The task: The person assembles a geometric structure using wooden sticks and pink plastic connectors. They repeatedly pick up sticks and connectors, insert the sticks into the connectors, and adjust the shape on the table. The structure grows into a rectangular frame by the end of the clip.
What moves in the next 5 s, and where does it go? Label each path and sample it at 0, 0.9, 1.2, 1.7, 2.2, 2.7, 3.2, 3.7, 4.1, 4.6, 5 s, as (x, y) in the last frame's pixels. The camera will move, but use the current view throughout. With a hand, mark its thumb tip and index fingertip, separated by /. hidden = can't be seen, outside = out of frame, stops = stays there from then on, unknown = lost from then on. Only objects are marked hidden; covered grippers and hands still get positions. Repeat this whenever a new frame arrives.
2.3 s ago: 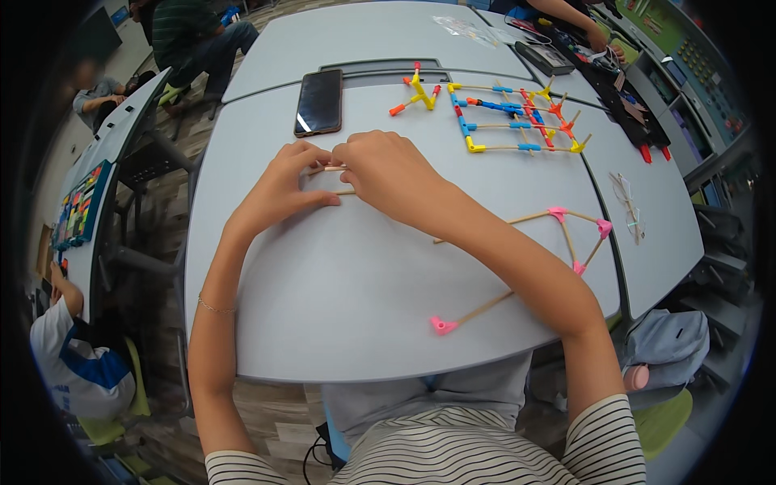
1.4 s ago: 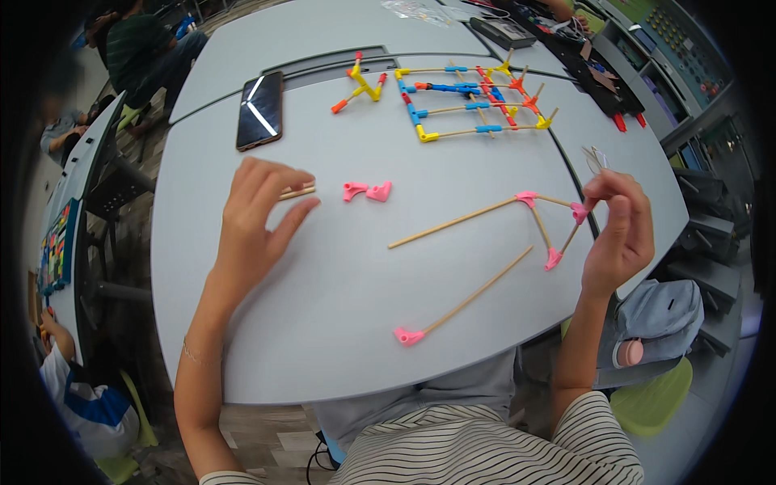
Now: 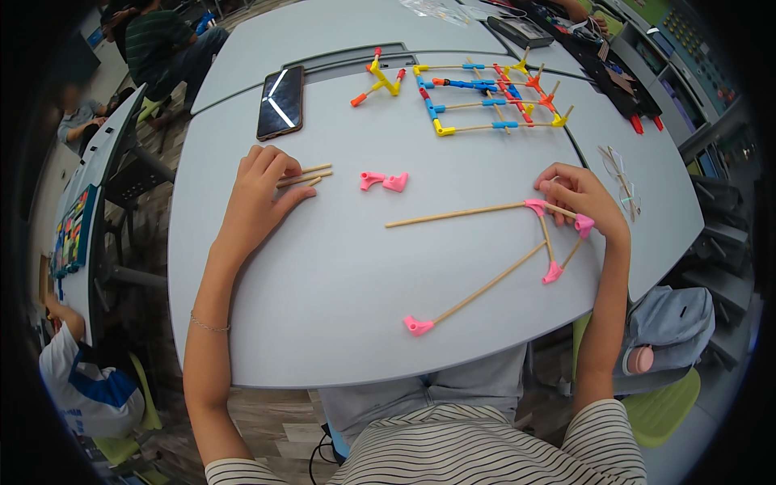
long wooden stick: (456, 215) (457, 225) (458, 231) (359, 288) (342, 292) (360, 270) (379, 248) (397, 227) (368, 265) (393, 237) (300, 282)
pink plastic connector: (535, 206) (532, 200) (519, 180) (412, 206) (416, 212) (415, 207) (429, 202) (454, 178) (424, 193) (440, 171) (441, 183)
pink plastic connector: (583, 224) (586, 219) (606, 181) (482, 232) (477, 257) (493, 277) (528, 302) (540, 160) (489, 256) (527, 187) (522, 196)
pink plastic connector: (553, 273) (558, 266) (572, 247) (495, 260) (486, 284) (481, 282) (511, 269) (540, 254) (527, 249) (512, 245) (518, 247)
short wooden stick: (560, 211) (560, 205) (561, 176) (438, 209) (442, 217) (452, 222) (468, 215) (492, 150) (456, 205) (472, 164) (479, 172)
short wooden stick: (547, 239) (548, 232) (547, 215) (518, 219) (483, 223) (444, 229) (473, 217) (509, 203) (493, 203) (477, 202) (489, 206)
short wooden stick: (571, 252) (575, 246) (592, 215) hidden hidden hidden hidden (548, 209) (537, 214) (524, 219) (526, 225)
left hand: (309, 194)/(292, 176) (360, 233)/(355, 207) (434, 265)/(438, 218) (411, 201)/(438, 225) (413, 213)/(401, 255) (418, 211)/(380, 253) (437, 224)/(400, 268) (410, 230)/(392, 259) (405, 234)/(414, 237) (390, 250)/(401, 228) (400, 247)/(410, 214)
right hand: (541, 188)/(541, 192) (537, 213)/(536, 198) (531, 184)/(529, 177) (429, 212)/(420, 199) (428, 225)/(423, 214) (428, 229)/(431, 219) (448, 226)/(451, 217) (463, 187)/(467, 183) (434, 207)/(427, 189) (457, 181)/(450, 171) (448, 199)/(446, 185)

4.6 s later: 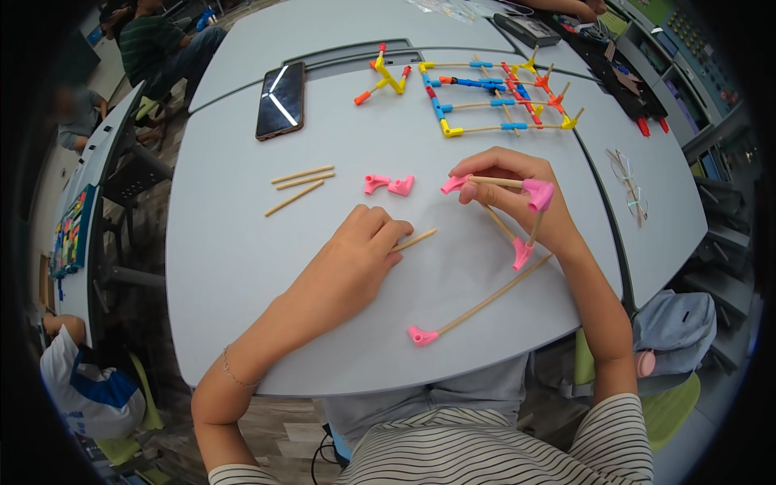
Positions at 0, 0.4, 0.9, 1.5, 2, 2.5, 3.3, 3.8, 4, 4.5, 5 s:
long wooden stick: (400, 245) (303, 292) stops
pink plastic connector: (456, 183) (448, 199) (406, 239) (422, 241) (415, 232) (360, 195) (380, 217) (378, 223) (381, 236) (352, 226) (257, 171)
pink plastic connector: (538, 194) (533, 204) (517, 273) (516, 293) (513, 289) (471, 227) (500, 265) hidden hidden hidden (505, 247)
pink plastic connector: (521, 252) (527, 255) (444, 317) (426, 346) (433, 348) (411, 308) (475, 347) (507, 327) (529, 312) (513, 337) (517, 335)
short wooden stick: (497, 182) (491, 194) (466, 250) (472, 264) (463, 254) (420, 207) (438, 234) (453, 187) (467, 176) (415, 237) (307, 160)
short wooden stick: (498, 222) (499, 229) (428, 282) (419, 297) (421, 294) (384, 254) (431, 298) (459, 311) (482, 295) (465, 337) (468, 328)
short wooden stick: (535, 227) (536, 233) (479, 298) (469, 317) (473, 317) (442, 266) (490, 300) (509, 285) (526, 268) (507, 300) (512, 292)
left hand: (396, 256)/(407, 233) (406, 253)/(417, 219) (420, 249)/(424, 236) (418, 247)/(434, 221) (414, 236)/(427, 231) (355, 194)/(379, 189) (393, 222)/(400, 214) (390, 220)/(402, 223) (414, 239)/(406, 227) (391, 221)/(380, 222) (290, 166)/(278, 169)
right hand: (467, 186)/(459, 174) (457, 205)/(455, 189) (458, 201)/(445, 224) (439, 239)/(425, 279) (435, 227)/(423, 276) (462, 188)/(425, 215) (444, 236)/(427, 264) (463, 184)/(442, 210) (474, 173)/(456, 199) (436, 228)/(423, 256) (454, 208)/(432, 234)

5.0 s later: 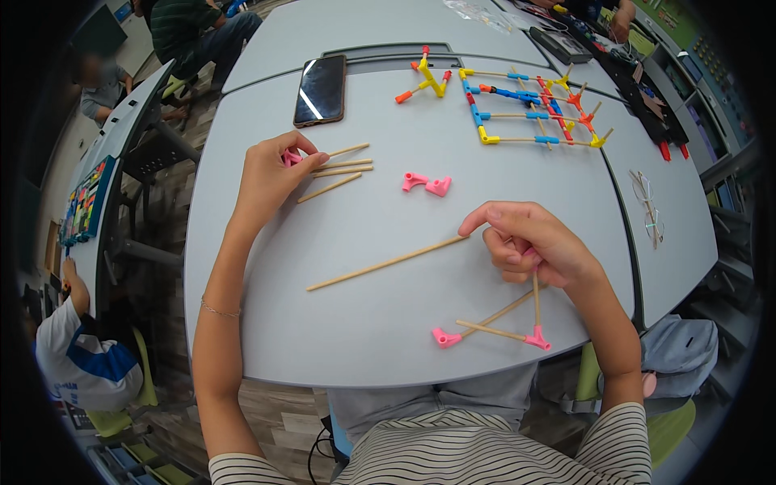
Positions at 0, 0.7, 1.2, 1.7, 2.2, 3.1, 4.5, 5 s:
pink plastic connector: (291, 158) (424, 259) (384, 221) (411, 236) (414, 253) (326, 168) hidden hidden
pink plastic connector: (533, 255) (544, 243) (498, 187) (494, 198) (453, 247) (353, 145) (381, 178) (381, 178)
pink plastic connector: (537, 339) (511, 319) (475, 276) (521, 274) hidden hidden hidden (526, 240)
short wooden stick: (491, 330) (475, 276) (429, 233) (423, 245) (438, 263) (378, 166) (336, 186) (337, 198)
short wooden stick: (536, 298) (529, 276) (488, 231) (510, 254) hidden hidden hidden (508, 225)
left hand: (325, 156)/(312, 158) (465, 252)/(468, 257) (415, 198)/(426, 223) (411, 198)/(422, 226) (449, 245)/(437, 250) (338, 134)/(348, 150) (309, 199)/(294, 198) (318, 203)/(302, 187)
right hand: (488, 212)/(464, 235) (548, 153)/(511, 178) (524, 167)/(485, 165) (508, 201)/(472, 200) (461, 258)/(455, 249) (465, 247)/(464, 242) (465, 250)/(464, 251) (486, 227)/(475, 220)

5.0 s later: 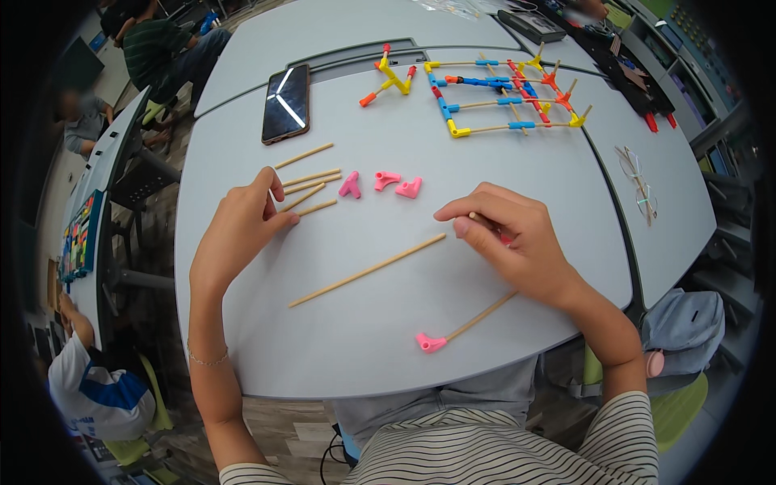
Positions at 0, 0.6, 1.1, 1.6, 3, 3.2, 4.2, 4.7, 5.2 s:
pink plastic connector: (504, 235) (494, 239) (500, 241) (496, 237) (472, 255) (458, 231) (436, 201) (406, 168) (405, 172)
short wooden stick: (313, 210) (313, 210) (313, 210) (329, 240) (311, 185) stops
short wooden stick: (484, 222) (506, 204) (515, 206) (508, 201) (501, 220) (500, 189) (491, 215) (510, 144) (489, 165)
left hand: (294, 217)/(277, 203) (357, 139)/(370, 135) (390, 155)/(391, 135) (313, 253)/(304, 241) (480, 268)/(473, 245) (467, 244)/(456, 239) (416, 162)/(408, 234) (401, 178)/(403, 165) (399, 168)/(404, 151)
right hand: (460, 226)/(449, 220) (510, 153)/(469, 173) (514, 161)/(473, 183) (514, 159)/(475, 181) (532, 166)/(478, 185) (511, 155)/(499, 193) (492, 219)/(507, 209) (522, 155)/(523, 151) (502, 172)/(507, 165)

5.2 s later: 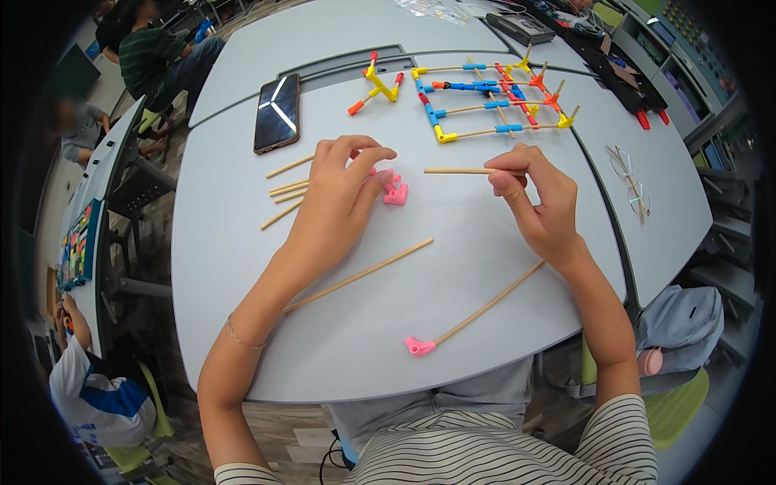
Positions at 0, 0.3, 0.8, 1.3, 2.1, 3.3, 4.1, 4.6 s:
long wooden stick: (360, 275) (360, 275) (360, 275) (360, 275) (360, 275) (360, 275) (418, 241) (382, 246)
long wooden stick: (490, 302) (490, 302) (490, 302) (462, 326) (496, 255) (499, 236) (484, 239) (471, 211)
pink plastic connector: (420, 347) (420, 347) (420, 347) (418, 348) (427, 251) (293, 176) stops
short wooden stick: (470, 171) (455, 215) (293, 165) stops
left hand: (384, 176)/(390, 159) (430, 224)/(437, 209) (291, 177)/(284, 177) (338, 184)/(328, 172) (422, 272)/(416, 247) (317, 186)/(308, 162) (408, 249)/(402, 240) (386, 262)/(379, 237)
right hand: (486, 177)/(491, 170) (464, 213)/(466, 200) (473, 196)/(472, 182) (450, 347)/(441, 332) (444, 268)/(431, 253) (446, 249)/(443, 235) (445, 255)/(442, 244) (444, 242)/(443, 223)

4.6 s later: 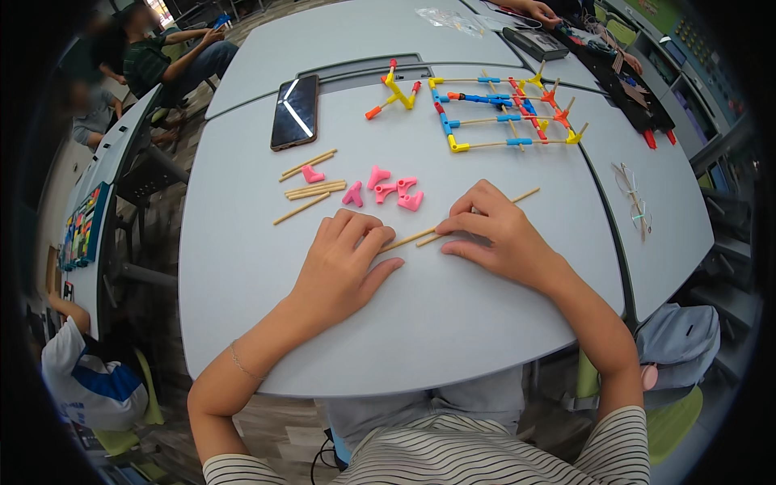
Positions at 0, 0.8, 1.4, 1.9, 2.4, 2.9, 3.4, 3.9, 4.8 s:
long wooden stick: (390, 247) (404, 250) (458, 312) (455, 313) (446, 313) stops
long wooden stick: (479, 218) (485, 224) (415, 247) (422, 229) (412, 233) stops
pink plastic connector: (411, 201) (411, 201) (411, 201) (411, 201) (408, 198) (342, 210) (389, 233) stops
short wooden stick: (302, 209) (302, 209) (302, 209) (302, 209) (302, 209) (302, 209) (307, 211) (328, 199) (383, 171)
left hand: (393, 264)/(388, 239) (387, 263)/(381, 257) (435, 324)/(430, 317) (438, 330)/(434, 313) (330, 190)/(325, 186) (350, 204)/(351, 196) (398, 235)/(390, 227) (403, 237)/(395, 228) (401, 245)/(397, 221)
right hand: (451, 247)/(450, 229) (501, 224)/(507, 213) (436, 249)/(444, 240) (443, 228)/(447, 216) (411, 205)/(412, 189) (347, 183)/(348, 189) (313, 214)/(311, 202) (318, 170)/(316, 164) (366, 177)/(376, 174)

